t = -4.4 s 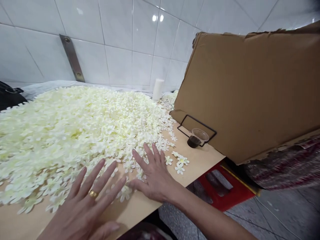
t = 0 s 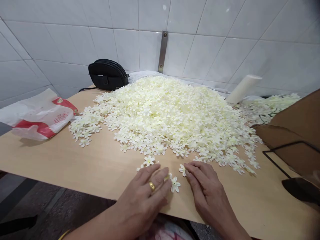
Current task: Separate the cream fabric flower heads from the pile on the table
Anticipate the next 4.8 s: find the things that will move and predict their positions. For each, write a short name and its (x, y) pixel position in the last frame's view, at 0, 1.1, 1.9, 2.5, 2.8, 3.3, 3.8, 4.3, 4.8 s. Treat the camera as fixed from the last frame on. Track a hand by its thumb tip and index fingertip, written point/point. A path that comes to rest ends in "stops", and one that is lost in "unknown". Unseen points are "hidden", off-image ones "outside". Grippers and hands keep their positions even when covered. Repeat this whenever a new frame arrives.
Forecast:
cream fabric flower head: (183, 170) (182, 172) (190, 181) (191, 182) (191, 183) (192, 184) (192, 185) (195, 189) (199, 194)
left hand: (162, 196)/(172, 183) (159, 191)/(164, 178) (161, 184)/(170, 177) (206, 203)/(222, 189) (224, 212)/(222, 188) (196, 216)/(201, 200) (147, 176)/(159, 169) (211, 223)/(209, 193) (193, 201)/(204, 186)
right hand: (190, 175)/(183, 168) (180, 150)/(173, 147) (195, 181)/(190, 182) (208, 205)/(196, 183) (198, 200)/(195, 178) (201, 206)/(197, 184) (197, 206)/(193, 183) (190, 207)/(185, 185) (180, 208)/(185, 183)

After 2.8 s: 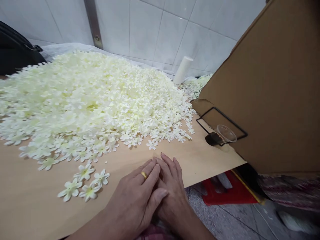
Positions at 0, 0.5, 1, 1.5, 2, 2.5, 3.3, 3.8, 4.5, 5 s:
cream fabric flower head: (141, 171) (143, 172) (141, 174) (142, 178) (144, 183) (146, 188) (121, 180) (125, 189) (138, 171) (139, 174)
left hand: (163, 188)/(163, 166) (137, 210)/(144, 190) (80, 195)/(93, 180) (151, 207)/(152, 177) (134, 196)/(145, 175) (122, 189)/(133, 180) (123, 180)/(121, 200) (127, 195)/(127, 200) (101, 190)/(108, 177) (63, 191)/(78, 181)
right hand: (149, 184)/(145, 165) (151, 188)/(146, 170) (146, 192)/(142, 171) (138, 197)/(135, 177) (132, 202)/(135, 175) (150, 184)/(150, 202) (125, 190)/(118, 183) (126, 196)/(119, 198) (138, 181)/(139, 176) (139, 179)/(141, 177)

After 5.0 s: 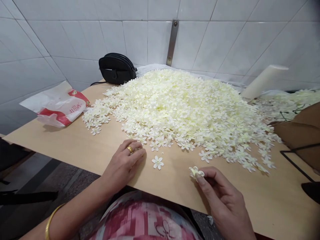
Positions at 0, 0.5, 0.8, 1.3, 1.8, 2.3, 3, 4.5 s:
cream fabric flower head: (196, 173) (190, 172) (189, 169) (192, 169) (183, 154) (187, 158) (192, 157) (182, 157)
pale cream fabric flower head: (158, 162) (162, 158) (164, 156) (168, 152) (185, 149) (188, 152) (190, 147) (192, 160)
left hand: (142, 156)/(149, 154) (162, 156)/(163, 164) (162, 124)/(157, 127) (173, 155)/(172, 139) (195, 156)/(187, 145) (193, 155)/(191, 155) (191, 152)/(197, 151) (201, 149)/(190, 159)
right hand: (197, 177)/(197, 178) (195, 176)/(193, 180) (200, 173)/(195, 178) (198, 171)/(195, 177) (195, 155)/(186, 149) (198, 155)/(193, 162) (206, 151)/(203, 156) (205, 167)/(199, 155)

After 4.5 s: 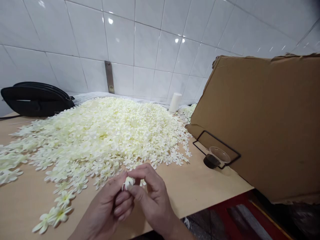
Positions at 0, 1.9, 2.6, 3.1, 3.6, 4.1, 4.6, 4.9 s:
cream fabric flower head: (130, 183) (142, 181) stops
pale cream fabric flower head: (126, 185) (115, 163) (104, 155) (116, 148) (118, 149) stops
left hand: (129, 171)/(127, 183) (117, 160)/(118, 163) (100, 142)/(109, 154) (118, 149)/(120, 149) (118, 147)/(118, 153) (118, 148)/(118, 154) (116, 147)/(115, 154) (117, 148)/(116, 156)

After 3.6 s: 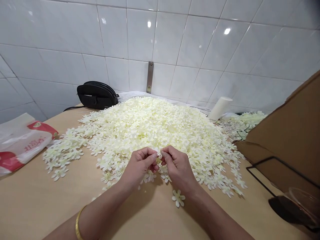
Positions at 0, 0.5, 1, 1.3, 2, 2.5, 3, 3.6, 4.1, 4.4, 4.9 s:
pale cream fabric flower head: (159, 155) (159, 151) (158, 153) (160, 153) (157, 151) (157, 153) (157, 157) (155, 157) (159, 152) (167, 147) (167, 146)
left hand: (160, 155)/(158, 160) (161, 155)/(159, 161) (158, 153)/(155, 160) (160, 155)/(157, 163) (161, 153)/(158, 160) (162, 154)/(157, 161) (159, 151)/(152, 162) (156, 147)/(149, 161) (159, 150)/(153, 159) (160, 153)/(156, 160) (151, 145)/(149, 149)
right hand: (163, 152)/(161, 159) (160, 151)/(159, 157) (161, 152)/(162, 155) (163, 149)/(166, 153) (162, 148)/(161, 152) (163, 150)/(162, 150) (167, 144)/(160, 147) (158, 153)/(154, 153) (162, 149)/(157, 151) (171, 143)/(164, 143) (171, 143)/(165, 142)

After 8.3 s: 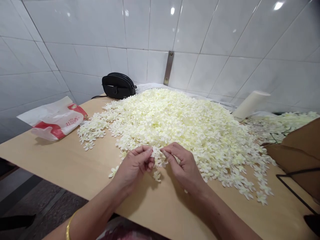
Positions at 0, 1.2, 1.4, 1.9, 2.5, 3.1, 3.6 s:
white-cream fabric flower head: (157, 154) (156, 157) (155, 155) (153, 156) (157, 159) stops
left hand: (155, 147)/(151, 152) (153, 149)/(154, 157) (155, 153)/(155, 164) (154, 156)/(152, 164) (156, 155)/(154, 165) (153, 153)/(154, 169) (155, 155)/(155, 169)
right hand: (165, 151)/(160, 157) (163, 157)/(161, 158) (164, 163)/(152, 160) (164, 157)/(156, 156) (160, 157)/(156, 156) (159, 155)/(157, 150) (159, 154)/(157, 151)

